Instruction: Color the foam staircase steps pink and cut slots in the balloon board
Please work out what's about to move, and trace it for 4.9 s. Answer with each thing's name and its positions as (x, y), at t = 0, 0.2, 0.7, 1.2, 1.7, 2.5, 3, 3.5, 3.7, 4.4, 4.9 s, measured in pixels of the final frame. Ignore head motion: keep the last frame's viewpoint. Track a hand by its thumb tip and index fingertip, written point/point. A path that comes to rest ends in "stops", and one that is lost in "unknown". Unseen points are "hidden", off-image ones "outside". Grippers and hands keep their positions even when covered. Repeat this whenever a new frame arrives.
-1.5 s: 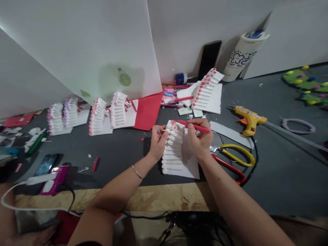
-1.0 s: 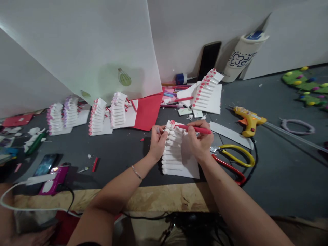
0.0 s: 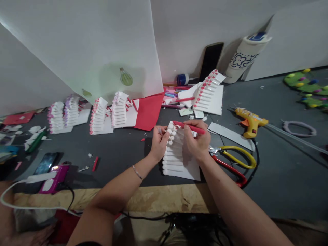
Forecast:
pink-red marker pen: (190, 127) (192, 127) (198, 128) (195, 130) (198, 130) (197, 132) (193, 131) (189, 134) (192, 137) (198, 133) (197, 133)
right hand: (187, 126)/(185, 125) (188, 125)/(185, 125) (193, 127)/(190, 128) (191, 129)/(188, 131) (193, 128)/(189, 130) (193, 130)/(190, 133) (189, 130)/(187, 131) (185, 134)/(183, 134) (185, 135)/(183, 135) (192, 132)/(191, 134) (192, 131)/(190, 134)

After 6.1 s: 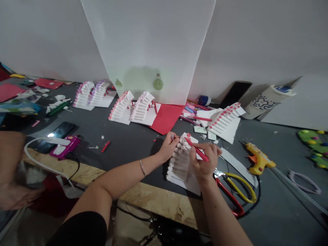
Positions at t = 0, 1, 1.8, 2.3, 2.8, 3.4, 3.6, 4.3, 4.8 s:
pink-red marker pen: (197, 150) (199, 152) (200, 151) (197, 149) (201, 150) (202, 148) (200, 150) (202, 148) (226, 144)
left hand: (179, 139)/(176, 140) (179, 139)/(176, 139) (179, 139)/(176, 140) (180, 139)/(176, 140) (180, 139)/(176, 139) (180, 139)/(176, 139) (179, 139)/(176, 139) (179, 139)/(176, 139) (185, 132)/(181, 132)
right hand: (192, 147)/(191, 147) (194, 147)/(193, 147) (195, 146)/(194, 147) (193, 147)/(192, 146) (196, 146)/(195, 147) (197, 146)/(196, 146) (195, 147)/(194, 147) (198, 146)/(196, 146) (226, 141)/(221, 144)

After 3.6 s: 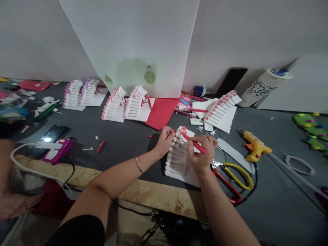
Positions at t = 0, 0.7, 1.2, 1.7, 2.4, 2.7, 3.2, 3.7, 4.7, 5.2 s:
pink-red marker pen: (195, 143) (197, 141) (220, 135) (223, 115) (225, 116) (232, 116) (227, 117) (236, 115) (225, 118) (236, 116)
left hand: (174, 133)/(171, 134) (175, 134)/(171, 134) (179, 126)/(175, 126) (184, 123)/(180, 124) (185, 127)/(183, 127) (185, 126)/(181, 127) (185, 126)/(181, 127) (184, 126)/(182, 126) (183, 125)/(180, 126) (183, 124)/(179, 124)
right hand: (190, 140)/(189, 141) (193, 140)/(191, 139) (220, 132)/(215, 135) (221, 107)/(222, 117) (220, 109)/(221, 116) (227, 109)/(228, 118) (225, 109)/(226, 117) (230, 109)/(230, 117) (222, 111)/(223, 119) (228, 110)/(228, 117)

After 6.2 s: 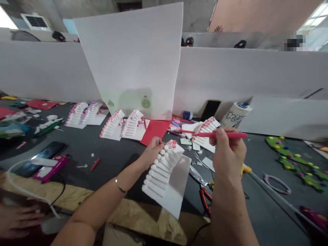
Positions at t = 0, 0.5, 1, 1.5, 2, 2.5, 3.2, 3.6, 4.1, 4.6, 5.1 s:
pink-red marker pen: (220, 135) (185, 152) (206, 148) (236, 128) (182, 162) (175, 170) (177, 171) (175, 171) (177, 169) (179, 171) (176, 173)
left hand: (165, 144)/(160, 145) (155, 158)/(151, 160) (174, 211)/(168, 213) outside (150, 153)/(145, 154) (163, 163)/(156, 161) (163, 165)/(155, 162) stops
right hand: (219, 129)/(217, 135) (181, 152)/(177, 147) (205, 148)/(204, 145) (239, 130)/(236, 126) (178, 162)/(177, 160) (171, 168)/(171, 168) (172, 168)/(172, 169) (171, 169)/(171, 169) (173, 167)/(173, 168) (175, 168)/(174, 168) (171, 169)/(170, 169)

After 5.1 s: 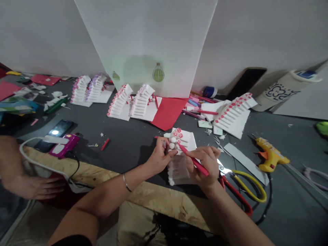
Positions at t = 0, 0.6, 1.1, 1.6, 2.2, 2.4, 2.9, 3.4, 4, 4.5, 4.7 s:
pink-red marker pen: (194, 160) (195, 160) (198, 160) (199, 158) (196, 155) (195, 155) (192, 152) (191, 152) (190, 149) (194, 152) (195, 153)
left hand: (177, 151)/(167, 147) (177, 151)/(166, 146) (176, 150)/(167, 146) (176, 150)/(166, 146) (173, 147)/(168, 147) (174, 146)/(168, 146) (167, 130)/(164, 133) (168, 144)/(162, 141) stops
right hand: (187, 155)/(187, 155) (189, 156)/(189, 156) (191, 155)/(191, 156) (191, 154)/(191, 154) (191, 152)/(189, 152) (189, 152)/(188, 152) (187, 151)/(187, 151) (188, 153)/(185, 150) (188, 151)/(185, 148) (190, 152)/(188, 149) (191, 151)/(188, 150)

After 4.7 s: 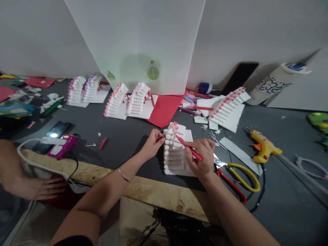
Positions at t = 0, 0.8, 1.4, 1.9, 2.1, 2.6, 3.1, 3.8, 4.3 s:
pink-red marker pen: (190, 148) (186, 144) (192, 137) (190, 135) (191, 136) (190, 135) (186, 136) stops
right hand: (186, 146)/(183, 145) (183, 145)/(181, 143) (189, 135)/(187, 136) (187, 132)/(186, 136) (187, 131)/(187, 137) (186, 132)/(186, 137) (182, 133)/(182, 137) stops

